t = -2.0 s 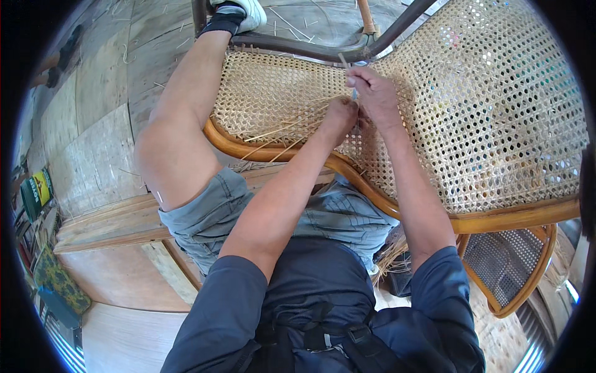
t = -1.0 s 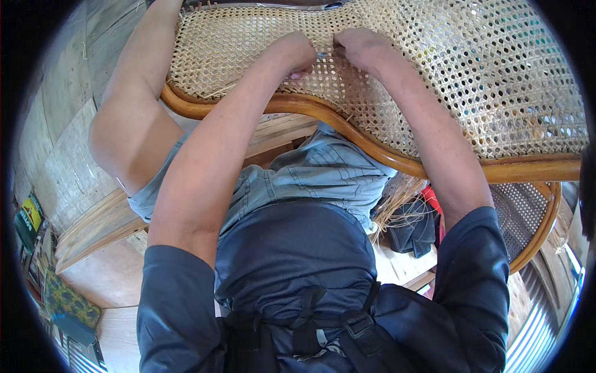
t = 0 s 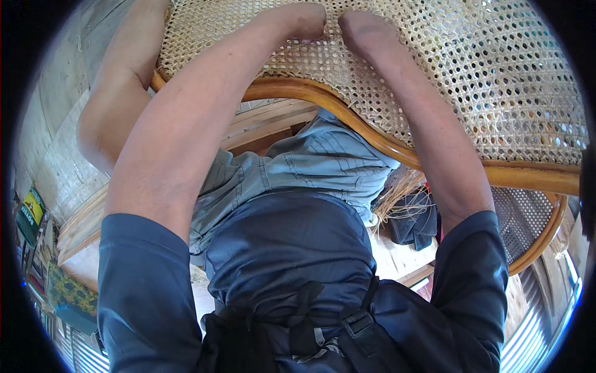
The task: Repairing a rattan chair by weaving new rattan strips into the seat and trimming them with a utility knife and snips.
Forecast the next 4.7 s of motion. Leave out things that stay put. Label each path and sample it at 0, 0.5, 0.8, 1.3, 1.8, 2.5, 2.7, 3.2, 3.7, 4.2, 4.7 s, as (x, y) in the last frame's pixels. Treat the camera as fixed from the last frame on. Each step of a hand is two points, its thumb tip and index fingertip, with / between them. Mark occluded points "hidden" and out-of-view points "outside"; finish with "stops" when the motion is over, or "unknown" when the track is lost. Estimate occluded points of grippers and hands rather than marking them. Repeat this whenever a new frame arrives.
thin rattan strip: hidden hidden (297, 31) (273, 43) (283, 33) (248, 50) (240, 55) (222, 66) (305, 33) (281, 49) hidden
left hand: (315, 36)/(309, 35) (326, 26)/(311, 25) (269, 35)/(257, 35) (238, 40)/(227, 42) (267, 34)/(250, 35) (311, 37)/(307, 35) (307, 37)/(302, 36) (311, 38)/(303, 36) (276, 39)/(267, 38) (246, 74)/(240, 79) (263, 85)/(251, 89)
right hand: (352, 30)/(349, 28) (345, 28)/(340, 25) (346, 30)/(338, 25) (343, 31)/(337, 30) (300, 34)/(308, 35) (345, 39)/(342, 35) (342, 34)/(340, 33) (341, 38)/(341, 35) (339, 33)/(333, 27) (329, 35)/(326, 30) (288, 72)/(279, 68)

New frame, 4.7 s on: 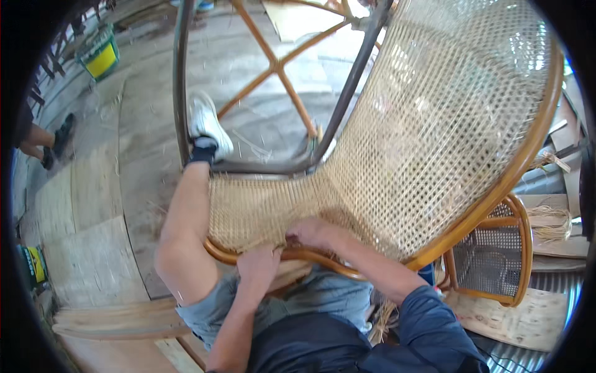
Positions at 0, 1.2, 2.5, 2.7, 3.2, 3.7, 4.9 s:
thin rattan strip: hidden (301, 210) hidden hidden hidden (283, 211) hidden
left hand: (277, 250)/(269, 253) (290, 221)/(287, 223) (295, 220)/(295, 221) (296, 220)/(293, 220) (296, 218)/(293, 215) (263, 225)/(255, 226) (291, 221)/(286, 222)
right hand: (291, 240)/(285, 238) (314, 213)/(314, 210) (316, 217)/(314, 214) (317, 214)/(317, 211) (315, 215)/(315, 210) (309, 211)/(308, 208) (316, 221)/(316, 219)

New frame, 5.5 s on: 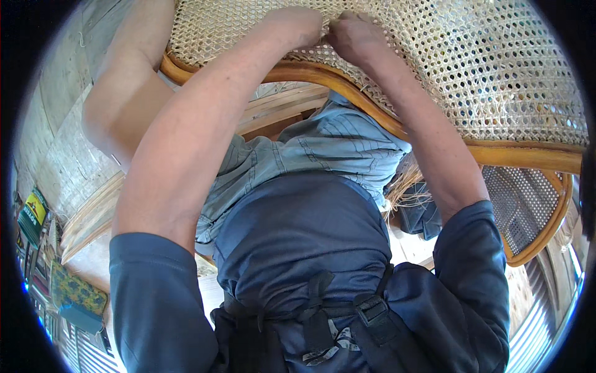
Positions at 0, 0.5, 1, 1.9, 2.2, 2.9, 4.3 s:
small metal hand tool: hidden hidden (272, 53) (354, 12) (342, 26) (326, 34) (351, 19)
thin rattan strip: hidden (313, 21) (298, 30) (259, 43) stops
thin rattan strip: (257, 64) (257, 64) (283, 46) (319, 26) (324, 26) (314, 32) (295, 38)
left hand: (308, 34)/(302, 32) (283, 36)/(273, 36) (270, 59)/(258, 58) (296, 47)/(289, 47) (320, 43)/(308, 48) (317, 47)/(305, 54) (329, 64)/(320, 69)
right hand: (331, 34)/(335, 29) (334, 36)/(330, 29) (334, 9)/(333, 8) (358, 12)/(366, 20) (354, 23)/(362, 29) (344, 32)/(348, 31) (353, 21)/(368, 21)

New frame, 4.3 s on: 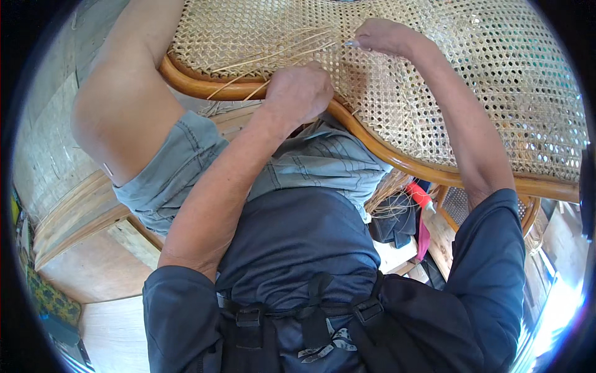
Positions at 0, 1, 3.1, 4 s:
small metal hand tool: (351, 43) hidden (270, 76) (290, 78)
thin rattan strip: (303, 58) hidden (280, 70) (285, 74)
left hand: (327, 85)/(317, 89) (303, 89)/(293, 97) (279, 78)/(275, 85) (286, 85)/(281, 80)
right hand: (353, 45)/(366, 47) (299, 97)/(296, 87) (292, 79)/(288, 74) (301, 83)/(292, 74)

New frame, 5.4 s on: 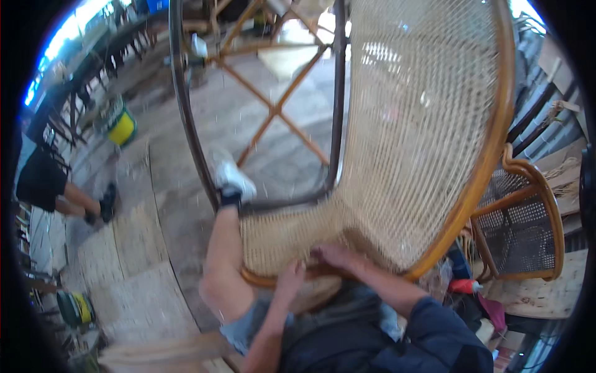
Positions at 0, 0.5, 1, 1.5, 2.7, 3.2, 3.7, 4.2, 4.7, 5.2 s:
thin rattan strip: hidden (314, 246) (320, 240) (296, 270) (315, 244) (312, 267) (317, 254) (295, 271) (289, 276) (290, 276)
left hand: (302, 262)/(300, 262) (303, 259)/(303, 260) (307, 259)/(307, 258) (310, 253)/(310, 252) (302, 255)/(301, 253) (305, 270)/(298, 273) (304, 256)/(301, 255) (302, 256)/(301, 260) (306, 257)/(306, 254) (308, 260)/(306, 264)
right hand: (313, 251)/(306, 248) (321, 242)/(327, 243) (331, 249)/(331, 246) (329, 248)/(329, 244) (328, 245)/(323, 245) (322, 243)/(323, 240) (321, 251)/(324, 248) stops

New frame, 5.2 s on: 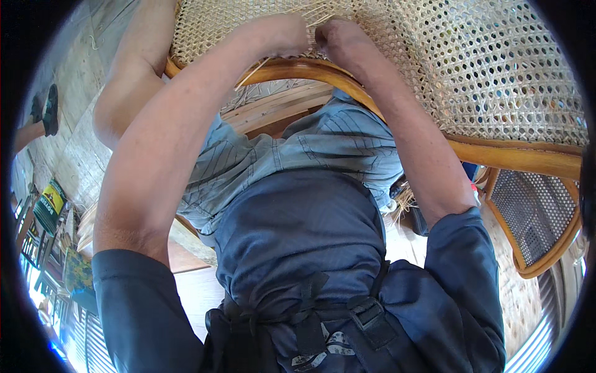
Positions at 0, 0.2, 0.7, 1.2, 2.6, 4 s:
small metal hand tool: hidden hidden hidden hidden (288, 55) (286, 39)
thin rattan strip: (253, 72) (254, 71) (254, 70) (255, 69) (300, 52) (297, 46)
left hand: (288, 48)/(283, 56) (290, 45)/(285, 52) (287, 45)/(286, 43) (289, 41)/(286, 38) (290, 62)/(276, 60) (275, 47)/(265, 52)
right hand: (320, 41)/(319, 38) (323, 43)/(319, 38) (318, 45)/(317, 41) (318, 39)/(315, 36) (354, 63)/(356, 58) (307, 51)/(312, 49)

